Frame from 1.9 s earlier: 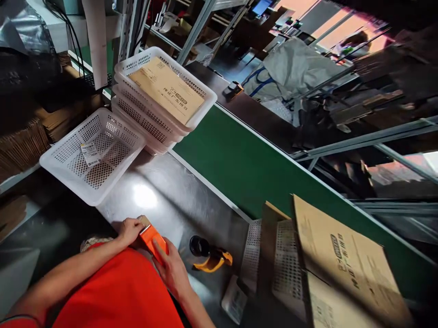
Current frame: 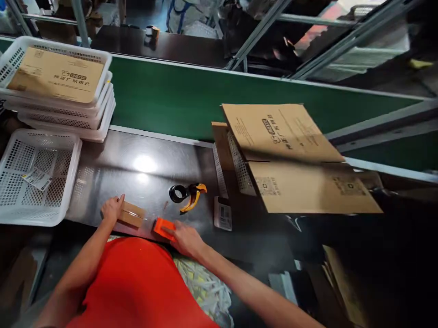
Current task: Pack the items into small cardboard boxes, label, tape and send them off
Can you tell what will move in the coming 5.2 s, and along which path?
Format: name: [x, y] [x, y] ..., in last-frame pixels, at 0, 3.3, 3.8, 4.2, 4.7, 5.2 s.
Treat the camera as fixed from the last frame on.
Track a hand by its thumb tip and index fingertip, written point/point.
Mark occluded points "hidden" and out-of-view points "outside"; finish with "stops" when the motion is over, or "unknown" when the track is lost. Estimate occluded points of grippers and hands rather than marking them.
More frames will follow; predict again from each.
orange tape dispenser: [165, 229] hidden hidden [173, 213] stops
small cardboard box: [131, 215] hidden hidden hidden [120, 202] [120, 202]
white shipping label: [38, 179] hidden [46, 176] [117, 209] [125, 233] [122, 236]

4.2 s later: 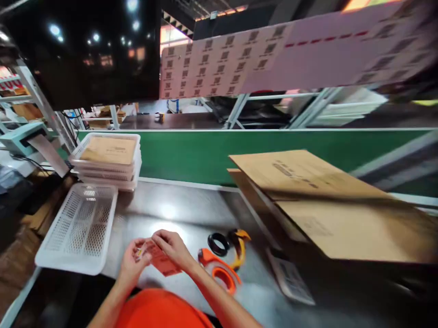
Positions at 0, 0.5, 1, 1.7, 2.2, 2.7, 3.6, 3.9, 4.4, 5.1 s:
white shipping label: [159, 257] [171, 290] [170, 291] [169, 298] [165, 291] [162, 285] [166, 256] stops
left hand: [152, 251]/[148, 244] [158, 256]/[155, 253] [164, 270]/[166, 273] [168, 274]/[167, 281] [167, 270]/[166, 277] [163, 265]/[160, 274] [146, 276]/[155, 269] [145, 277]/[155, 266] [145, 277]/[153, 271] [146, 273]/[155, 263]
right hand: [151, 233]/[153, 243] [161, 258]/[159, 262] [169, 273]/[161, 272] [170, 277]/[165, 276] [167, 270]/[165, 273] [165, 271]/[165, 276] [169, 241]/[168, 235] [167, 239]/[165, 232] [165, 240]/[161, 233] [158, 251]/[154, 238]

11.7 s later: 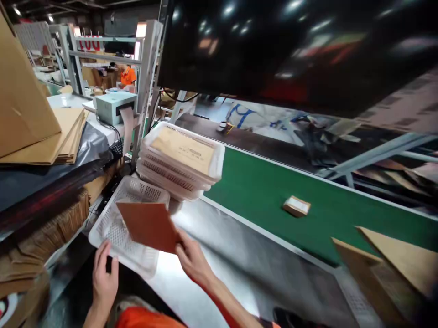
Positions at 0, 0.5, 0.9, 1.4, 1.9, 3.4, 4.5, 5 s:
orange tape dispenser: hidden hidden hidden hidden outside outside [233, 316] [235, 318]
larger brown cardboard box: [149, 226] outside [226, 311] [238, 304] outside [218, 305] [201, 301] [198, 307]
left hand: [117, 257]/[114, 243] [228, 294]/[228, 268] unknown
right hand: [175, 246]/[164, 229] [304, 326]/[292, 299] [253, 295]/[247, 275] [274, 297]/[239, 285] [281, 298]/[254, 284] outside/[253, 326] outside/[227, 316] outside/[223, 312]

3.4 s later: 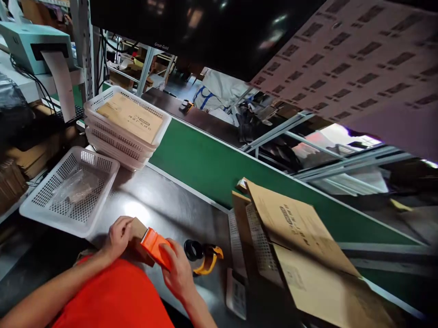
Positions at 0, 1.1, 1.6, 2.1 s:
orange tape dispenser: [157, 248] [144, 243] [144, 244] [150, 246]
larger brown cardboard box: [139, 239] [129, 239] [129, 244] [132, 254]
left hand: [134, 224]/[138, 224] [124, 222]/[122, 231] [128, 229]/[127, 233] [141, 222]/[141, 233]
right hand: [168, 260]/[158, 246] [152, 262]/[143, 244] stops

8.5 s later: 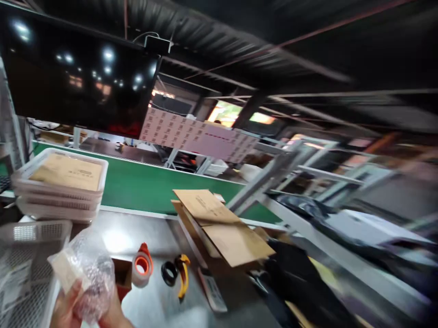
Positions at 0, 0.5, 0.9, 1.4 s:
beige item in clear plastic bag: [83, 273] [79, 280] [74, 298] [75, 296]
left hand: [83, 277]/[78, 264] [72, 279]/[77, 281] [34, 292]/[37, 279] outside
right hand: [84, 286]/[82, 282] [85, 304]/[96, 267] [73, 298]/[70, 301] [76, 298]/[74, 294]

